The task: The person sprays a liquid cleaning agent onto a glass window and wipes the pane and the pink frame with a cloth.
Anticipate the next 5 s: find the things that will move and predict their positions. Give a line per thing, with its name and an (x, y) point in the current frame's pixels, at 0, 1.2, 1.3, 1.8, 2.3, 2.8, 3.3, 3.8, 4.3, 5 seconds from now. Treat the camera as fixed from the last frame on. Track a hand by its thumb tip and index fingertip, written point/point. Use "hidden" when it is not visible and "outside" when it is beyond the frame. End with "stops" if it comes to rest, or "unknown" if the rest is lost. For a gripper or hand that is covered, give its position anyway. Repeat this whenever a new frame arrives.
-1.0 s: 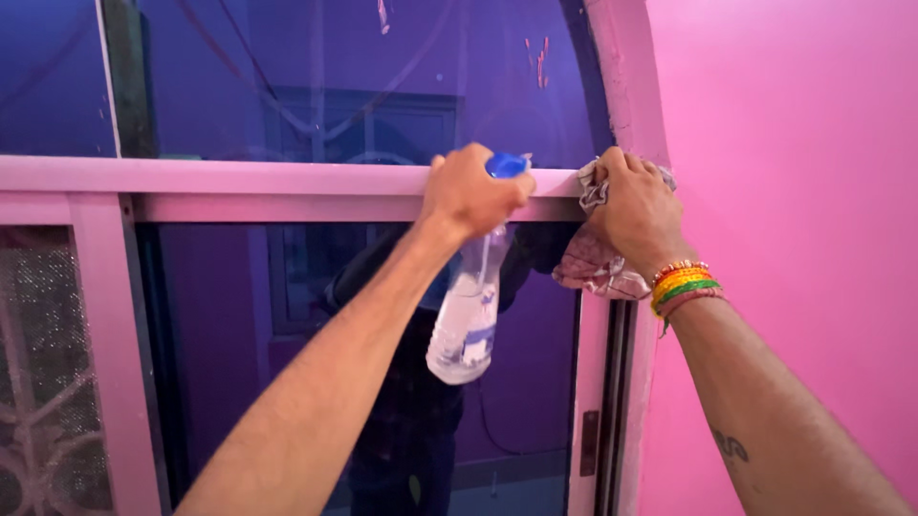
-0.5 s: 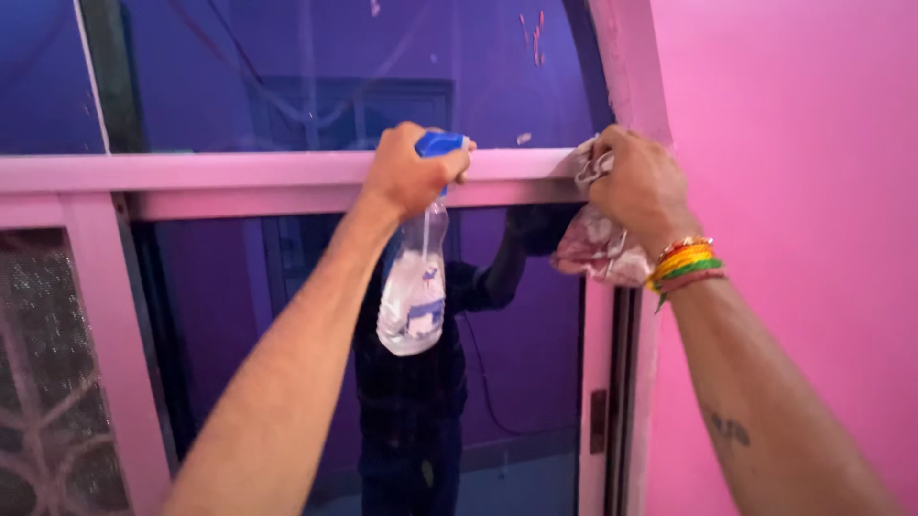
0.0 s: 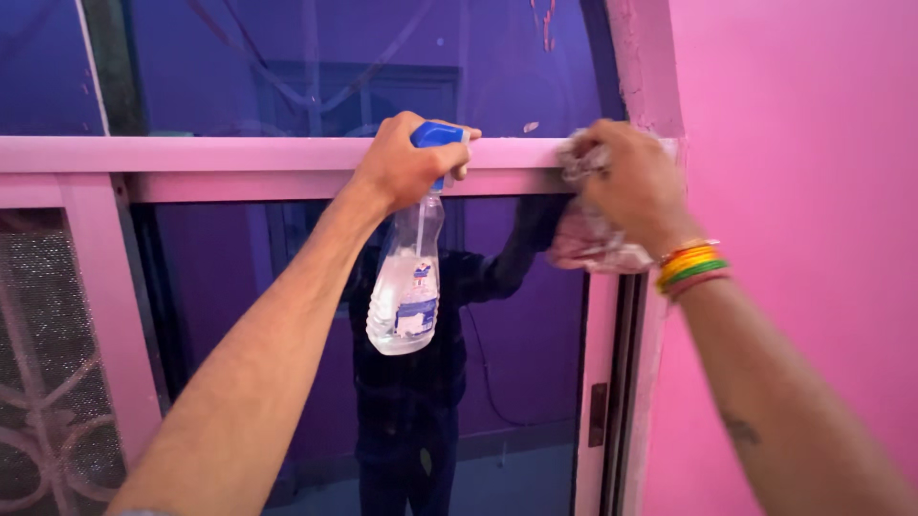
clear spray bottle with blue nozzle: (410, 258) (429, 256) (433, 257) (424, 256) (429, 256) (433, 256) (427, 256) (422, 259) (425, 259) (416, 260)
pink and white patterned cloth: (594, 218) (534, 214) (491, 222) (646, 214) (507, 202) (528, 214) (509, 214) (527, 206) (522, 209) (498, 208)
left hand: (464, 147)/(464, 163) (472, 144)/(473, 156) (473, 147)/(470, 157) (468, 145)/(474, 149) (468, 146)/(457, 162) (475, 146)/(473, 166) (468, 147)/(474, 149) (475, 152)/(481, 148) (469, 153)/(470, 161) (466, 156)/(473, 144)
right hand: (592, 169)/(586, 154) (538, 158)/(544, 138) (505, 176)/(499, 132) (656, 174)/(645, 141) (523, 172)/(506, 125) (537, 154)/(534, 135) (531, 159)/(524, 131) (542, 164)/(533, 128) (532, 165)/(520, 126) (510, 177)/(506, 132)

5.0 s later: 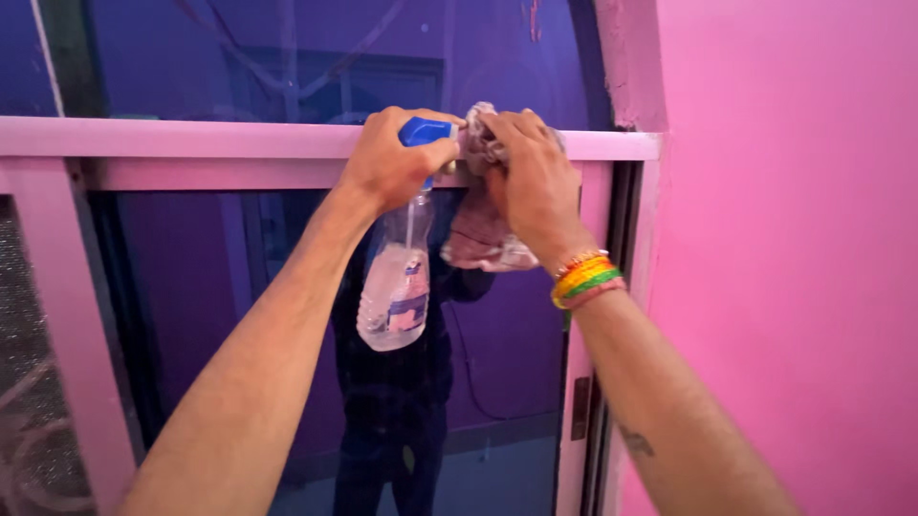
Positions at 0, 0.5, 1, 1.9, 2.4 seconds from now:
clear spray bottle with blue nozzle: (400, 254) (418, 258) (412, 260) (436, 259) (468, 253)
pink and white patterned cloth: (485, 201) (552, 211) (607, 205) (590, 205) (635, 210)
left hand: (453, 146)/(460, 134) (456, 145)/(466, 133) (453, 147)/(462, 137) (477, 148)/(465, 132) (486, 143)/(470, 133)
right hand: (498, 169)/(493, 122) (566, 159)/(567, 125) (620, 162)/(617, 120) (609, 163)/(597, 116) (667, 169)/(660, 131)

